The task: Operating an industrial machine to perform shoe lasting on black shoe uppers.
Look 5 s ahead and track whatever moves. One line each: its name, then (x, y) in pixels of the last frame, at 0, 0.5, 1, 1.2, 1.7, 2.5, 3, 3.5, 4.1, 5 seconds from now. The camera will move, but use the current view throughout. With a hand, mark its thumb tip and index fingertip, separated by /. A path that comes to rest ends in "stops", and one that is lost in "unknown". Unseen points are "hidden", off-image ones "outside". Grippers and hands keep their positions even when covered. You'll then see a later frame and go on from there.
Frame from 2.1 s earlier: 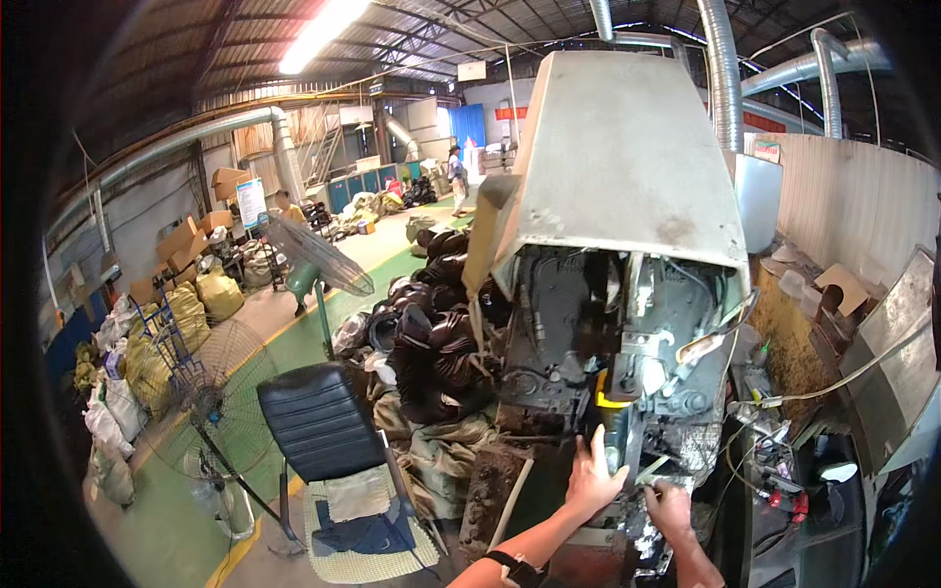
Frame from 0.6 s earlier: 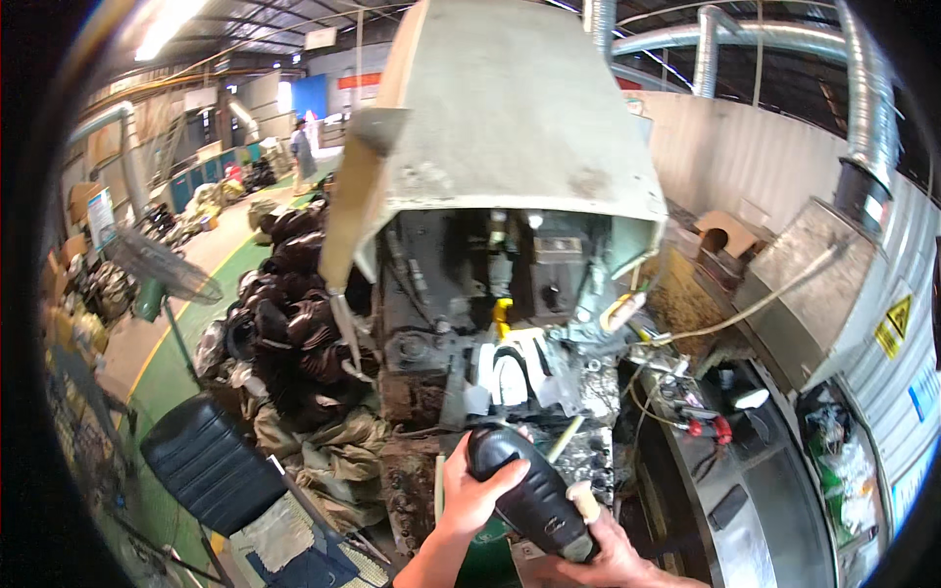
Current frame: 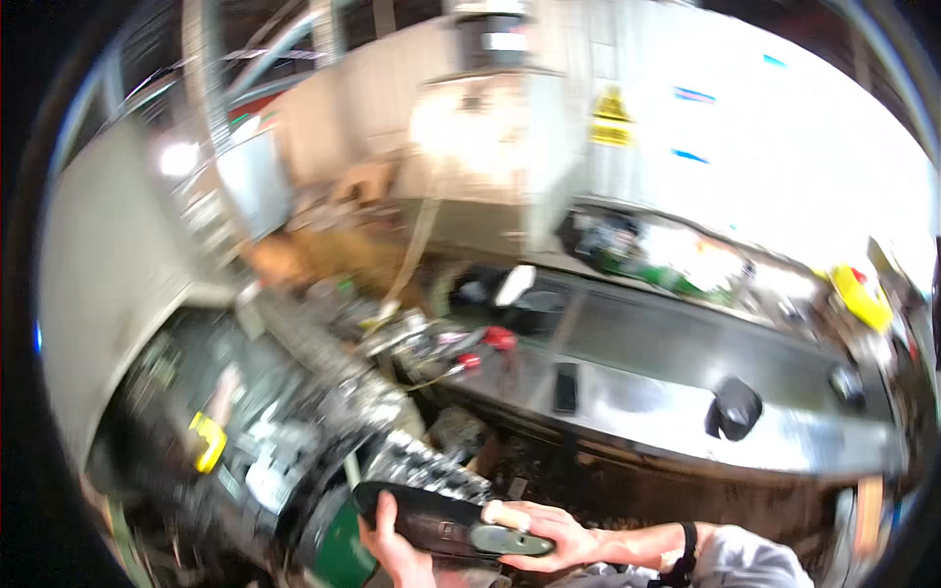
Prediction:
black leather shoe on a last: (448, 525) (714, 380) (799, 377) stops
black shoe upper: (535, 310) (535, 310) (535, 310) (535, 310) (552, 313) (618, 358) (667, 393) (690, 406) (635, 417) (624, 432)
green shoe last with white insole: (515, 285) (515, 285) (515, 285) (515, 285) (515, 285) (560, 313) (590, 332) (633, 404) (624, 435) (609, 478)
left hand: (387, 494)/(378, 483) (562, 455)/(556, 450) (546, 461)/(538, 461) (575, 408)/(566, 407) (562, 337)/(565, 331) (640, 318)/(637, 310) (589, 339)/(599, 325) (649, 456)/(657, 452) (627, 376)/(625, 382) (622, 398)/(607, 405)
right hand: (509, 559)/(499, 514) (740, 382)/(741, 381) (693, 382)/(696, 374) (621, 458)/(617, 435) (674, 413)/(669, 417) (667, 408)/(667, 407) (688, 407)/(685, 405) (703, 427)/(701, 424) (646, 473)/(642, 449) (642, 470)/(663, 438)

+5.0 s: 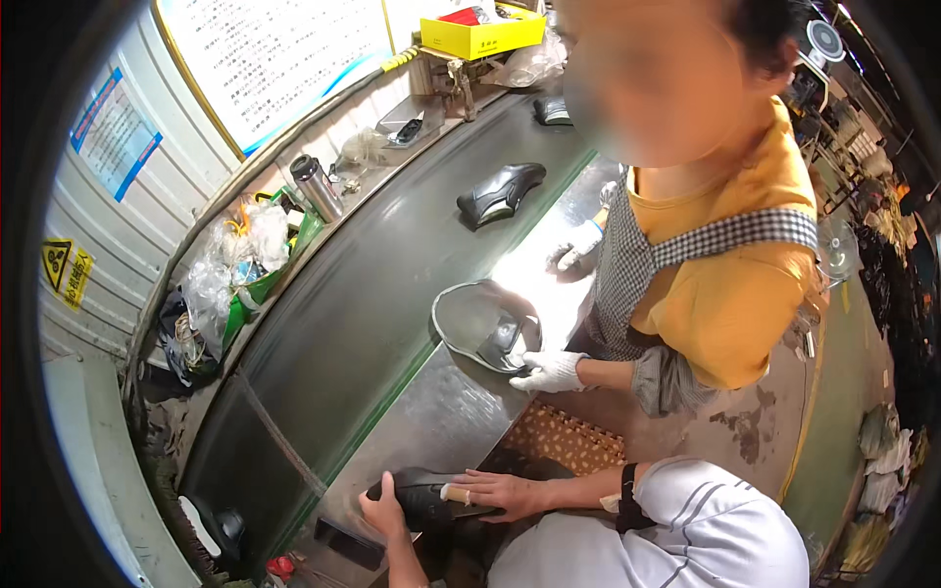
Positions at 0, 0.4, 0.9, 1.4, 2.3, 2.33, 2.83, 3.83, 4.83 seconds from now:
black shoe upper: (422, 498) (418, 507) outside hidden hidden hidden hidden hidden hidden
green shoe last with white insole: (470, 509) (470, 520) outside outside outside outside outside stops
left hand: (375, 477)/(378, 490) (371, 505)/(373, 514) outside unknown
right hand: (483, 517)/(454, 493) (480, 532)/(448, 504) outside/(430, 576) outside outside stops

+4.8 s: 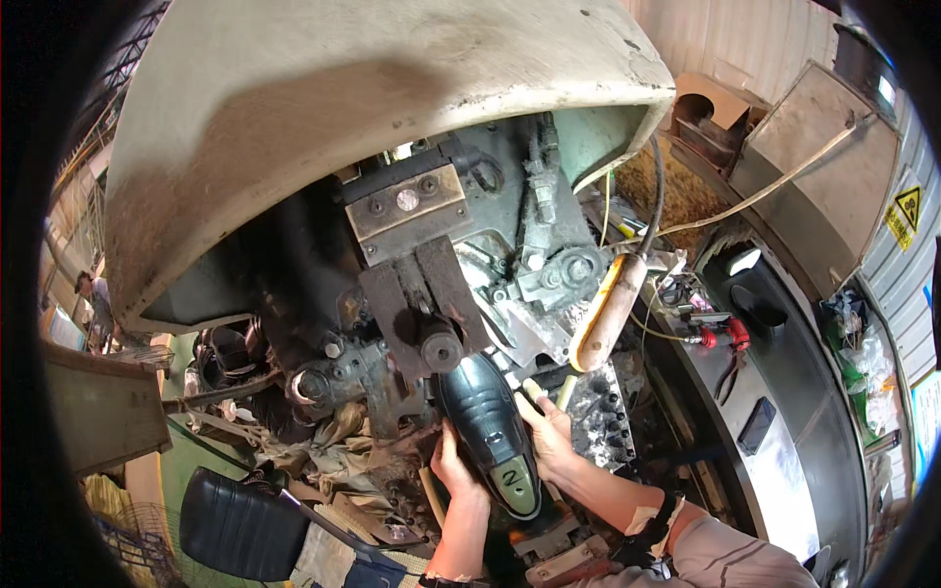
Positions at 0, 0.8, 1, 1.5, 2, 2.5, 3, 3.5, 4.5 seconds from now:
black shoe upper: (484, 419) (478, 410) (473, 408) (478, 404) (467, 398) stops
green shoe last with white insole: (513, 484) (505, 479) (495, 468) (503, 464) (485, 450) hidden hidden hidden hidden
black shoe upper: (808, 566) (808, 566) (808, 566) (808, 566) (808, 566) (808, 566) (790, 569) (838, 550) hidden
left hand: (445, 422)/(461, 415) (441, 445)/(467, 425) (441, 434)/(467, 415) (445, 425)/(472, 409) (455, 433)/(480, 418) (642, 427)/(633, 405) (766, 438)/(754, 420) (790, 450)/(782, 438) (721, 432)/(717, 423)
right hand: (519, 395)/(521, 387) (526, 409)/(491, 427) (518, 406)/(487, 415) (520, 409)/(486, 413) (518, 410)/(525, 393) (757, 504)/(771, 488) outside (802, 583)/outside (774, 585)/outside

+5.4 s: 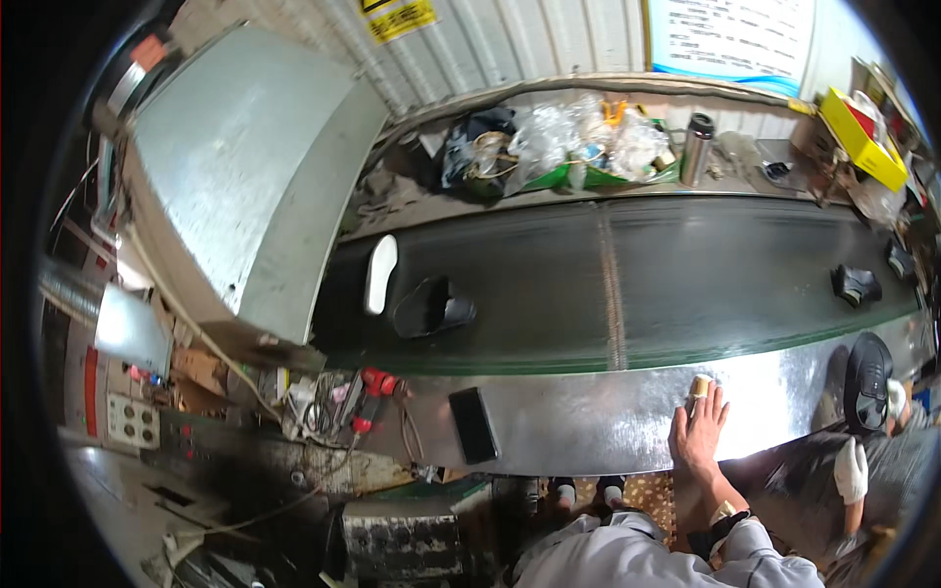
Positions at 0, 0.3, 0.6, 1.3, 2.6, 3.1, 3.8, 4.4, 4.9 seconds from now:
black shoe upper: (432, 307) (432, 307) (432, 307) (432, 307) (432, 307) (578, 375) (622, 397) (615, 405) (546, 412)
green shoe last with white insole: (381, 273) (381, 273) (381, 273) (381, 273) (381, 273) (381, 273) (477, 328) (584, 418) hidden
left hand: outside outside outside (449, 494)/(451, 487) (479, 355)/(445, 325) (434, 288)/(412, 271) (460, 370)/(471, 344) (618, 472)/(626, 445) (601, 500)/(592, 463)
right hand: (683, 413)/(705, 390) (684, 410)/(705, 389) (690, 410)/(708, 386) (527, 470)/(514, 434) (579, 434)/(590, 391) (611, 385)/(632, 368) (672, 426)/(668, 406) (731, 480)/(740, 432) (716, 492)/(717, 436)

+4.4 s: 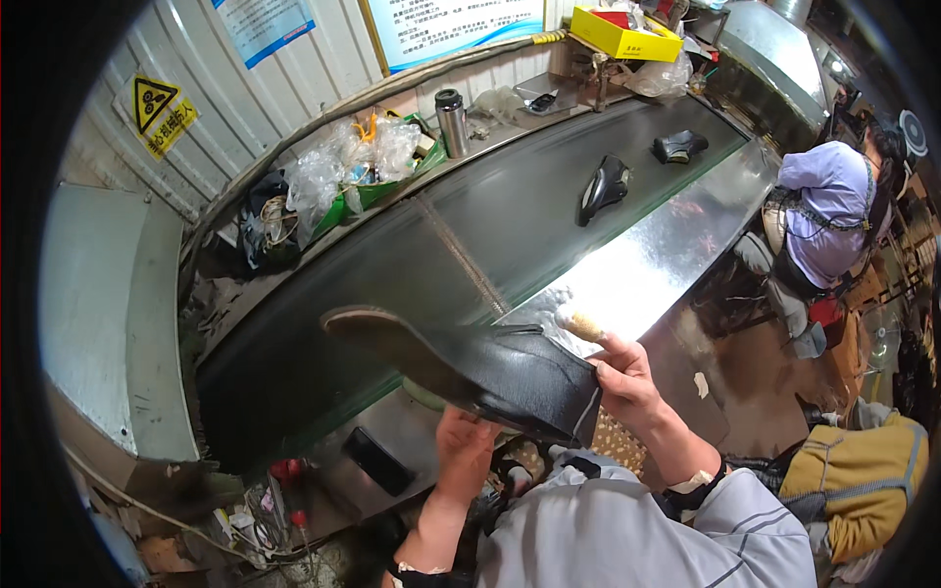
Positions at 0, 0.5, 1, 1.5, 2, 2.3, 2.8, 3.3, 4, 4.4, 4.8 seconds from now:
black shoe upper: (478, 375) (433, 429) (420, 441) (406, 448) (419, 423) (450, 416) (478, 415) (489, 423) outside outside outside
green shoe last with white insole: (425, 394) hidden hidden hidden (482, 419) (506, 428) (527, 431) (548, 442) outside outside outside
left hand: (495, 424)/(488, 398) (481, 453)/(442, 424) (467, 471)/(429, 446) (463, 461)/(415, 445) (365, 420)/(397, 400) (405, 390)/(412, 389) (425, 393)/(427, 401) (456, 396)/(440, 410) outside outside outside
right hand: (597, 368)/(576, 324) (574, 384)/(542, 339) (563, 389)/(526, 339) (545, 389)/(515, 339) (522, 440)/(499, 417) (536, 461)/(526, 451) (532, 454)/(521, 409) (561, 459)/(536, 418) outside outside outside

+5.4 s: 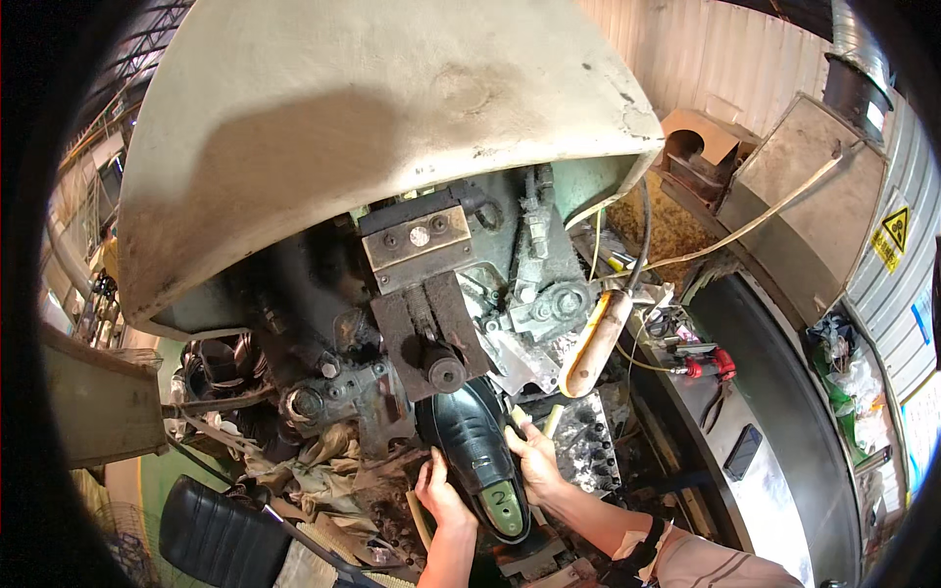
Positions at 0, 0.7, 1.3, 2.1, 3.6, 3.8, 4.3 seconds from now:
black shoe upper: (472, 438) (479, 456) (471, 439) (471, 439) (463, 434) stops
green shoe last with white insole: (501, 507) (502, 510) (502, 506) (502, 506) (471, 475) stops
left hand: (430, 448)/(446, 451) (433, 446)/(449, 451) (371, 494)/(372, 491) (419, 563)/(407, 561) (502, 476)/(434, 453) stops
right hand: (504, 427)/(504, 410) (506, 426)/(502, 414) (553, 440)/(556, 420) (563, 455)/(571, 439) (551, 472)/(554, 462) stops

